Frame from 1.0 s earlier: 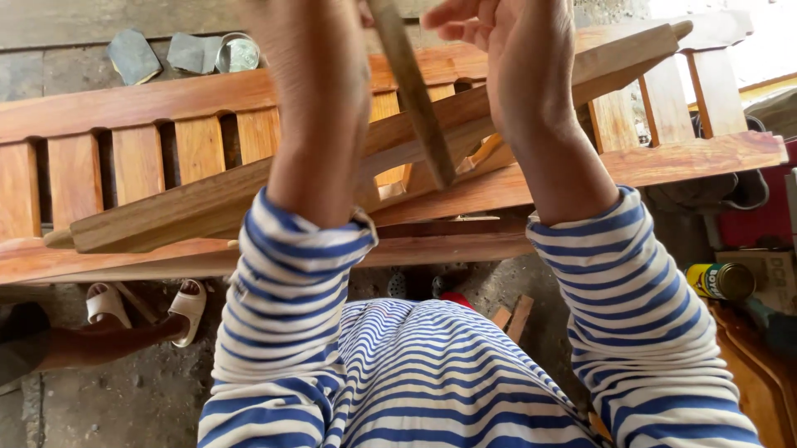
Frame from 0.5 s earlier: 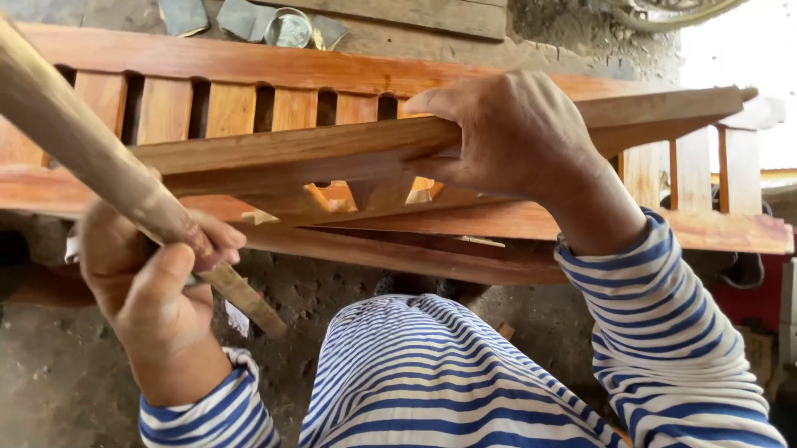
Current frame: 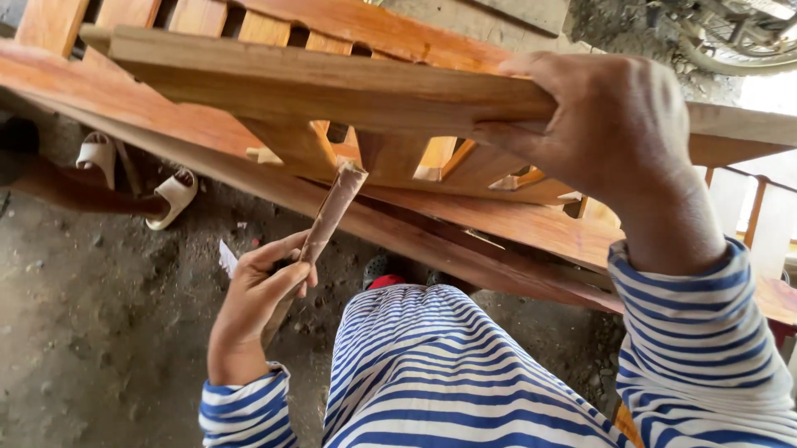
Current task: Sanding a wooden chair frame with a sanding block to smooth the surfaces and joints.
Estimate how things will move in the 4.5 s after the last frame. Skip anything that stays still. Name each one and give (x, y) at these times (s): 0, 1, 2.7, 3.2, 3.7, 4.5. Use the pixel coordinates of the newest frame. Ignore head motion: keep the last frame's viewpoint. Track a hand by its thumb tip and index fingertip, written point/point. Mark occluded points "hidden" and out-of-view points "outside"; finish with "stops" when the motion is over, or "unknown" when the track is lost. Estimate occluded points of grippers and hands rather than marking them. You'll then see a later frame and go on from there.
slatted wooden chair frame: (398, 134) (473, 157) hidden hidden (493, 136) (513, 130)
sandpaper-wrapped wooden stick: (311, 249) (344, 168) (351, 191) (360, 184) (347, 165) (351, 151)
left hand: (305, 268)/(317, 232) (347, 181)/(343, 148) (352, 209)/(343, 179) (364, 202)/(351, 169) (352, 170)/(342, 145) (353, 146)/(337, 120)
right hand: (474, 130)/(499, 68) (461, 124)/(557, 98) unknown

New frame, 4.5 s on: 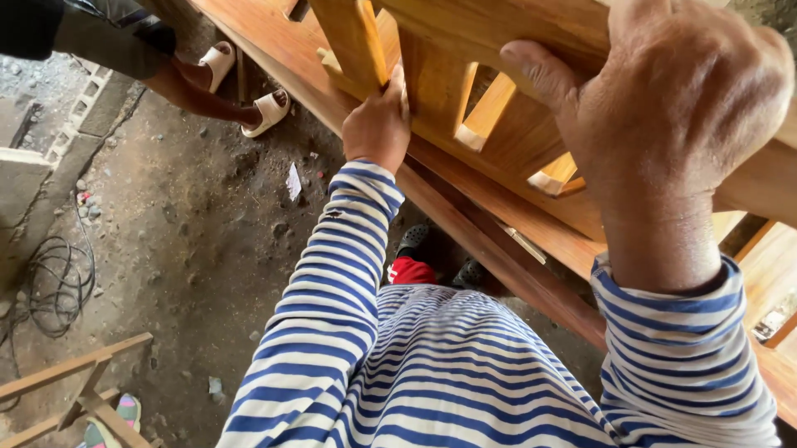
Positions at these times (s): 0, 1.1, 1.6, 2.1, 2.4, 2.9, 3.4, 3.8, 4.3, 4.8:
slatted wooden chair frame: (542, 112) (436, 78) (396, 70) (406, 78) (401, 75) (417, 69) (472, 74) (625, 121) (722, 119) outside
sandpaper-wrapped wooden stick: (401, 102) (298, 94) (330, 54) (308, 82) (253, 28) (253, 88) (298, 111) (450, 87) (493, 74) outside
left hand: (404, 96)/(397, 65) (298, 108)/(297, 78) (326, 63)/(333, 31) (308, 93)/(311, 56) (249, 37)/(250, 4) (256, 92)/(259, 61) (294, 80)/(300, 71) (444, 35)/(459, 29) outside outside
right hand: (490, 40)/(626, 54) (483, 50)/(549, 36) (367, 32)/(460, 35) (396, 36)/(481, 66) (384, 33)/(479, 59) (392, 28)/(481, 27) (472, 77)/(584, 92) (710, 235)/outside unknown

